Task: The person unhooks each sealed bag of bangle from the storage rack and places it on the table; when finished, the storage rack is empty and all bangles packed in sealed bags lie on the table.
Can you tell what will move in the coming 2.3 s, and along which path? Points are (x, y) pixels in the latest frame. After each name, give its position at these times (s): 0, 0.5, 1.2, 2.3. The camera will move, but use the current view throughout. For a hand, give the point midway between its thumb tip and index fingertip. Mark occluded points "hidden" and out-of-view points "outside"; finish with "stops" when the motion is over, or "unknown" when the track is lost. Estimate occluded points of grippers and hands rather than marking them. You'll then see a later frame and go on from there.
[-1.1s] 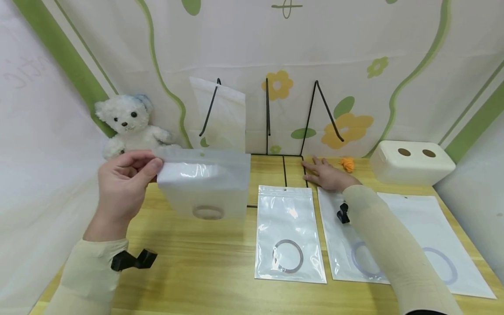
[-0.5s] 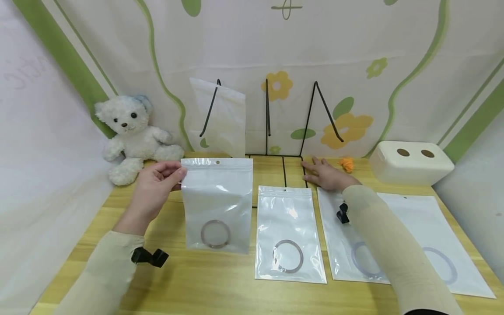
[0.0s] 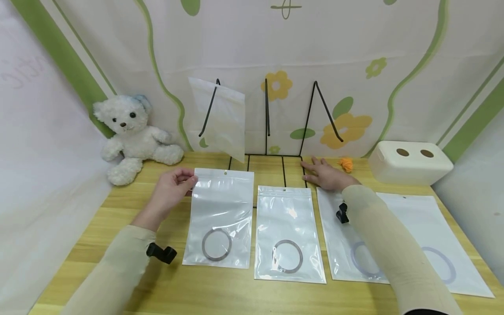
sealed white bag with brown bangle: (220, 217) (222, 226) stops
left hand: (195, 177) (201, 187) (203, 191) (185, 122)

